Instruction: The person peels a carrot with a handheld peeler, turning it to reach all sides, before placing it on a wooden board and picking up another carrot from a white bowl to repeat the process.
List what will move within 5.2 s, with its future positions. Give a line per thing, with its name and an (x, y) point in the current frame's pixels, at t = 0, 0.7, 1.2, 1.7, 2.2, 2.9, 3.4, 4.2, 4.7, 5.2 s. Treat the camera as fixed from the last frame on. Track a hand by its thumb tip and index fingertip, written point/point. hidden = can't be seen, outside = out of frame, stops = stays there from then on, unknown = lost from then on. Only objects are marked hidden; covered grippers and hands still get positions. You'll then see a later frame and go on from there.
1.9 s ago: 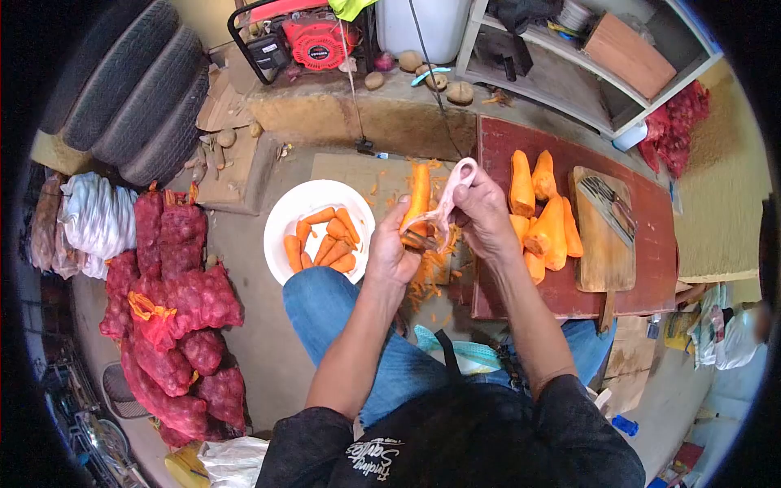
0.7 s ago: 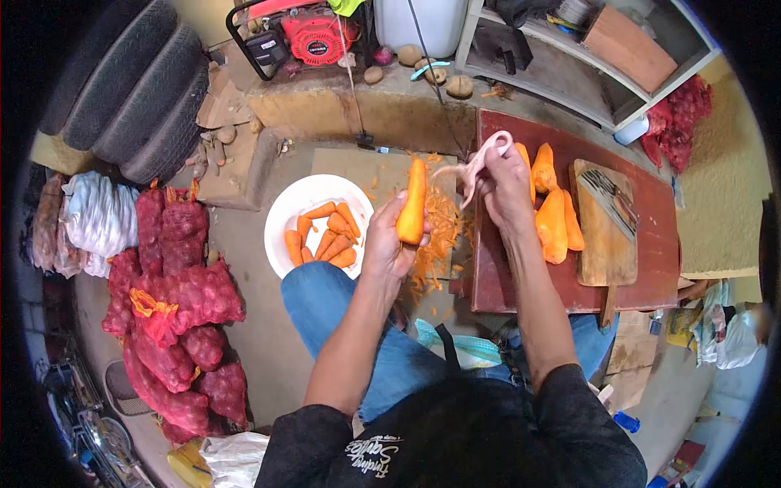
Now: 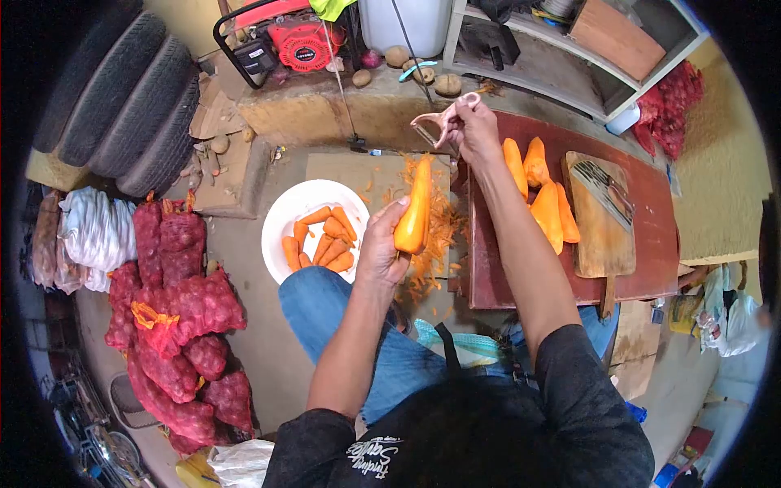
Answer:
pink Y-shaped peeler: (444, 118) (434, 142) (431, 198) (433, 192) (443, 165) (437, 207) (457, 182) (462, 146) (437, 156) (438, 191)
slender carrot: (416, 209) (402, 207) (398, 198) (403, 201) (410, 205) (402, 200) (403, 200) (398, 202) (399, 213) (403, 204)
right hand: (456, 98)/(453, 106) (447, 121)/(445, 127) (444, 174)/(437, 170) (447, 164)/(440, 164) (456, 139)/(453, 145) (454, 187)/(448, 184) (474, 156)/(471, 161) (482, 123)/(476, 129) (450, 133)/(447, 136) (455, 167)/(450, 167)

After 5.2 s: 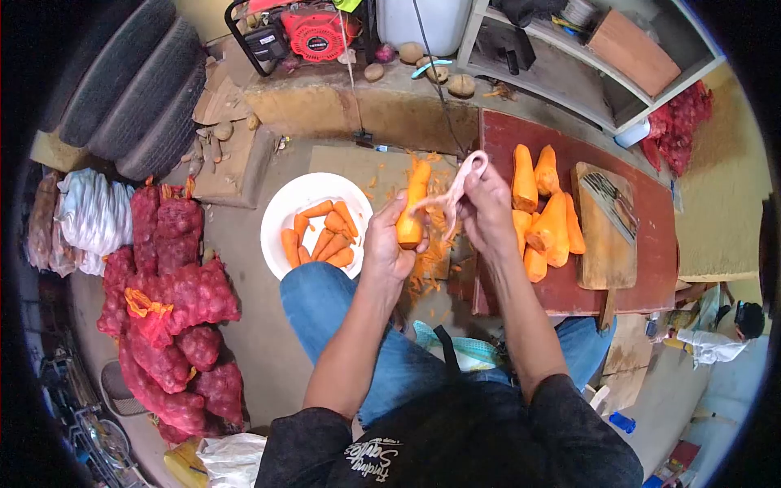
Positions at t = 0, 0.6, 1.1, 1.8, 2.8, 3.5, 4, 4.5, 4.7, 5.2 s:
pink Y-shaped peeler: (453, 195) (462, 160) (467, 142) (457, 148) (460, 136) (470, 154) (455, 138) (445, 209) (451, 153) (440, 191)
right hand: (472, 172)/(466, 171) (478, 143)/(472, 144) (483, 118)/(476, 122) (479, 130)/(475, 135) (468, 121)/(470, 123) (475, 142)/(478, 142) (461, 124)/(464, 123) (454, 192)/(451, 181) (457, 136)/(458, 137) (451, 164)/(451, 158)

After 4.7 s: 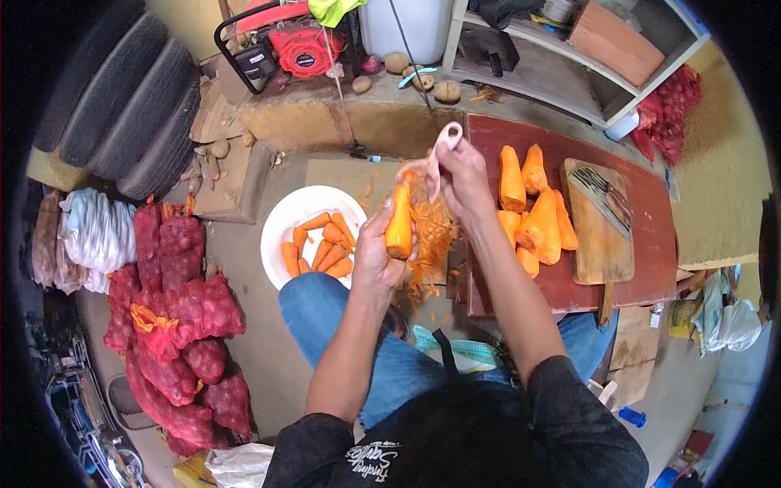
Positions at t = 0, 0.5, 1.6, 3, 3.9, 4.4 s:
pink Y-shaped peeler: (433, 160) (422, 197) (429, 209) (484, 279) (584, 301) (546, 315)
slender carrot: (399, 218) (401, 210) (398, 208) (425, 209) (560, 178) (562, 185)
left hand: (384, 202)/(410, 201) (383, 199)/(407, 196) (385, 196)/(408, 199) (428, 199)/(432, 197) (581, 195)/(564, 180) (354, 180)/(363, 159)
right hand: (438, 142)/(440, 143) (430, 170)/(431, 164) (439, 184)/(441, 174) (489, 273)/(483, 243) (600, 292)/(587, 272) (556, 311)/(547, 292)

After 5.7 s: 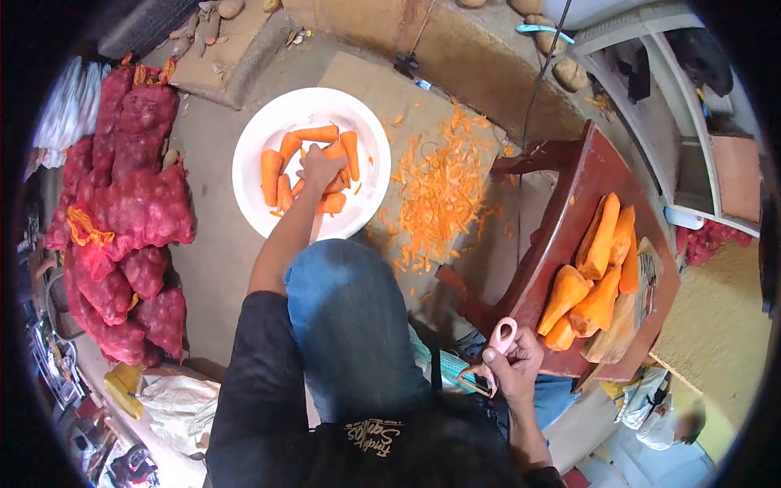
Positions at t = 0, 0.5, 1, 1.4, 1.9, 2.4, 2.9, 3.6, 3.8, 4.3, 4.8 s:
pink Y-shaped peeler: (493, 357) (492, 359) (601, 357) (608, 346) (608, 346) (608, 346) (608, 346) (608, 346) (608, 346) (633, 375) (550, 404)
thick tapered carrot: (333, 154) (351, 124) (552, 249) (676, 417) hidden hidden hidden outside (559, 296) (508, 256) (510, 267)
left hand: (346, 161)/(320, 151) (361, 123)/(341, 104) (632, 336)/(589, 201) (684, 463)/(705, 428) unknown
right hand: (488, 350)/(499, 341) (489, 353)/(499, 345) (616, 351)/(619, 342) (644, 354)/(649, 346) outside outside outside outside (640, 349)/(654, 333) (649, 360)/(654, 346) (572, 388)/(582, 368)

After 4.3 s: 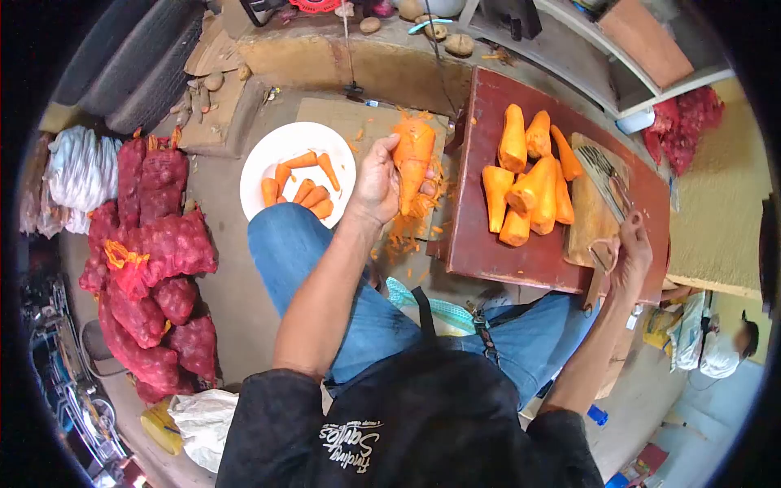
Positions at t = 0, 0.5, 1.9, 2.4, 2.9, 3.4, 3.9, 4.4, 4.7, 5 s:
pink Y-shaped peeler: (616, 244) (437, 200) (490, 105) (442, 163) (454, 113) (420, 136) (417, 130) (398, 165) (455, 93) (430, 126)
thick tapered carrot: (412, 159) (418, 167) (402, 161) (406, 159) (400, 166) (390, 157) (393, 157) (384, 157) (398, 172) (399, 168)
left hand: (390, 135)/(421, 137) (395, 137)/(428, 146) (379, 125)/(416, 140) (386, 119)/(417, 132) (382, 126)/(412, 133) (367, 122)/(404, 124) (368, 118)/(402, 126) (360, 122)/(394, 127) (376, 129)/(409, 144) (375, 123)/(409, 139)
right hand: (627, 223)/(629, 213) (455, 186)/(460, 172) (505, 92)/(509, 96) (454, 143)/(457, 140) (462, 92)/(467, 92) (430, 107)/(434, 101) (428, 99)/(429, 93) (407, 142)/(407, 120) (467, 75)/(471, 68) (443, 105)/(448, 95)

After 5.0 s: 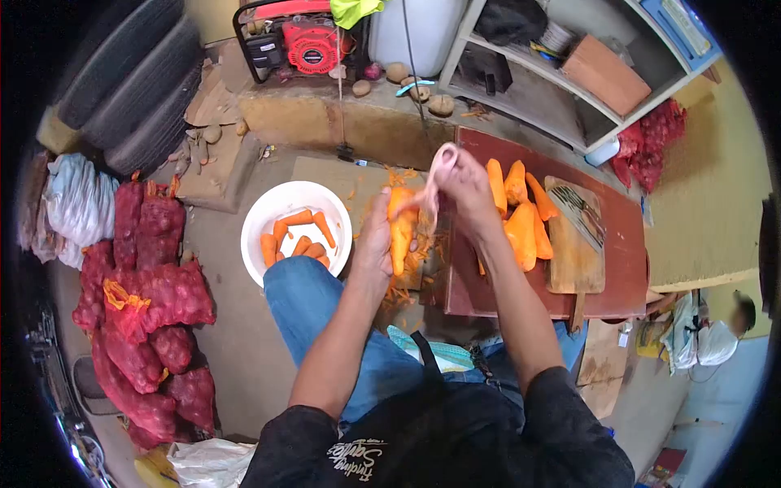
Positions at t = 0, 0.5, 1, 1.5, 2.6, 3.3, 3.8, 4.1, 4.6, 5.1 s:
pink Y-shaped peeler: (430, 189) (443, 168) (450, 166) (432, 236) (437, 180) (438, 242) (467, 159) (449, 243) (457, 172) (440, 247)
right hand: (439, 171)/(441, 161) (454, 148)/(456, 146) (464, 146)/(464, 146) (446, 221)/(443, 213) (453, 153)/(450, 158) (454, 224)/(449, 219) (483, 143)/(482, 144) (465, 222)/(461, 218) (469, 158)/(468, 157) (457, 231)/(452, 220)

